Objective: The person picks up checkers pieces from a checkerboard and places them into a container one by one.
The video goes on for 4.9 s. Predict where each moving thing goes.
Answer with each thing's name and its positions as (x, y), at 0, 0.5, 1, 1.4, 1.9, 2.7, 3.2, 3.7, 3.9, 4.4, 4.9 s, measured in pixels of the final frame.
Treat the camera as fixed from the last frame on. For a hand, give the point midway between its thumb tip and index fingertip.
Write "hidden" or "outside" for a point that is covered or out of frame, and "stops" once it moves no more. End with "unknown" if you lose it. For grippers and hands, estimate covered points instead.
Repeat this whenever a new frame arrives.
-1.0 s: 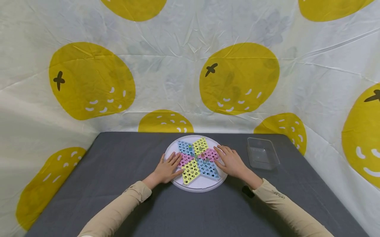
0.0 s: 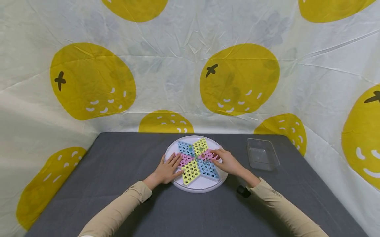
green glass marble: (208, 161) (208, 161) (208, 161) (208, 161) (207, 161) (207, 161) (208, 161) (210, 160) (211, 160) (216, 159) (223, 158)
right hand: (215, 157) (213, 159) (213, 160) (212, 160) (211, 161) (211, 161) (211, 162) (213, 161) (215, 161) (220, 160) (228, 159)

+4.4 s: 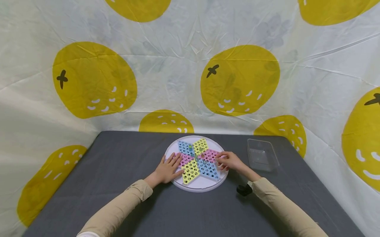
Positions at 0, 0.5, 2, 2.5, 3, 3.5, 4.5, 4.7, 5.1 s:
green glass marble: (216, 159) (223, 158) (249, 153) (258, 150) (261, 149) (262, 149) hidden hidden hidden
right hand: (220, 161) (228, 159) (255, 152) (263, 150) (267, 148) (267, 147) (267, 146) (264, 146) (256, 146)

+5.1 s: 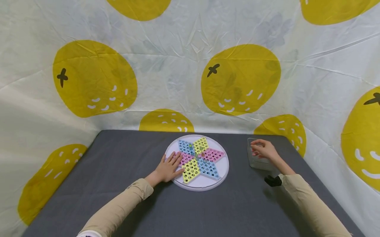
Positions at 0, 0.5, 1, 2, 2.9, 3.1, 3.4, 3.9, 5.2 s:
right hand: (256, 145) (245, 145) (236, 148) (217, 159) (209, 161) stops

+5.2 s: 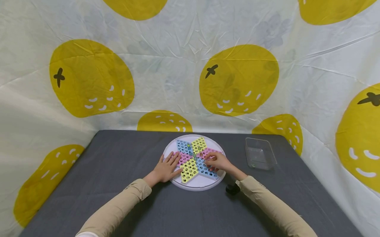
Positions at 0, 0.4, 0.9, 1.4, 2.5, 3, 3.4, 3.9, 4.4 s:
green glass marble: (205, 160) (210, 159) (216, 158) (225, 157) (242, 151) (249, 148) (253, 146) (258, 146) (259, 145)
right hand: (208, 163) (214, 162) (221, 161) (229, 159) (247, 152) (255, 148) (259, 146) (263, 145) (264, 145)

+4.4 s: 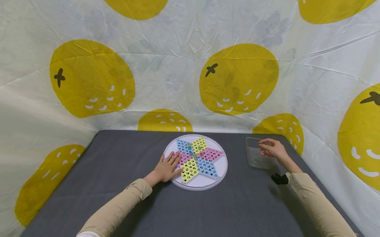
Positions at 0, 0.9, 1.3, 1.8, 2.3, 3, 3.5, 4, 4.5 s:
green glass marble: (259, 145) (261, 165) stops
right hand: (265, 144) (261, 146) (253, 148) (241, 150) (231, 151) (218, 156) (211, 157) (206, 155) (204, 155)

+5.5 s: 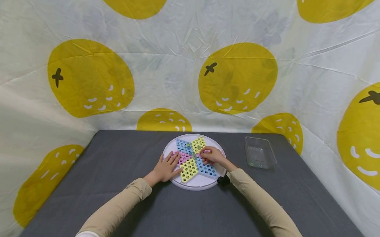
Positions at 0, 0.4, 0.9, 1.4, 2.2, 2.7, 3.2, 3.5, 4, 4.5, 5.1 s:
green glass marble: (200, 154) (200, 154) (201, 154) (202, 154) (208, 155) (213, 155) (221, 154) (227, 154) (237, 150) (246, 148) (256, 146)
right hand: (203, 155) (204, 155) (204, 155) (205, 156) (212, 156) (217, 156) (226, 155) (232, 155) (242, 151) (252, 148) (262, 146)

